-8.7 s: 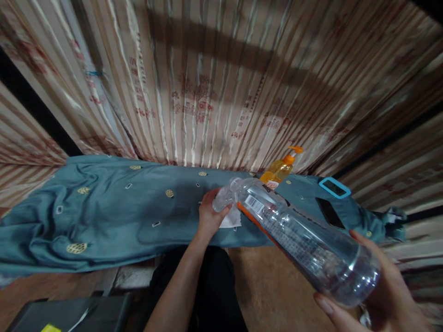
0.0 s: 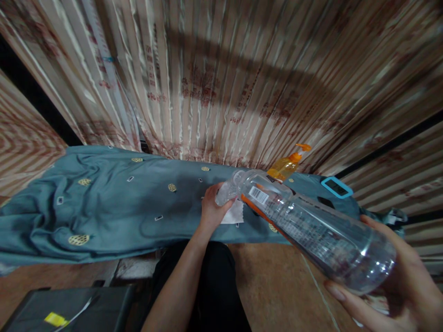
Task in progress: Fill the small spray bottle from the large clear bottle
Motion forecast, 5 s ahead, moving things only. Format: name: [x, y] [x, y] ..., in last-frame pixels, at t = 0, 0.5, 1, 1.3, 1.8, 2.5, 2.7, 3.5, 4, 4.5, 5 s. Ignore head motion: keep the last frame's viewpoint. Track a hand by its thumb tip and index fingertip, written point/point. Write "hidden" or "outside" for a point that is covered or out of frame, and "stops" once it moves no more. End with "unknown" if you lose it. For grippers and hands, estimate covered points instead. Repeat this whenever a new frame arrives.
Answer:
large clear bottle with orange label: hidden [312, 231] [287, 224] [278, 222] [256, 229] [183, 216] [170, 208] [179, 191] [183, 182] stops
black bottle cap: hidden hidden [260, 212] [260, 212] [260, 212] [260, 212] [260, 212] [259, 212] [267, 200] [243, 180] [240, 181]
left hand: [232, 199]/[226, 186] [233, 199]/[227, 187] [233, 200]/[226, 185] [233, 200]/[225, 184] [229, 201]/[216, 183] [200, 235]/[184, 228] [190, 221]/[171, 214] unknown

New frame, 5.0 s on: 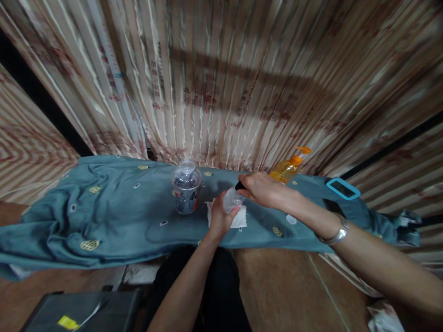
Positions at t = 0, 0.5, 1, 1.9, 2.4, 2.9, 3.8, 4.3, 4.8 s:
black bottle cap: [241, 185] [240, 186] [240, 187] [240, 187] [240, 187] [240, 187] [240, 187] [239, 187] [232, 183]
right hand: [237, 196]/[239, 187] [240, 197]/[241, 188] [238, 196]/[238, 186] [239, 194]/[241, 185] [237, 196]/[241, 186] [239, 196]/[242, 187] [235, 196]/[239, 189] [238, 208]/[241, 200] unknown

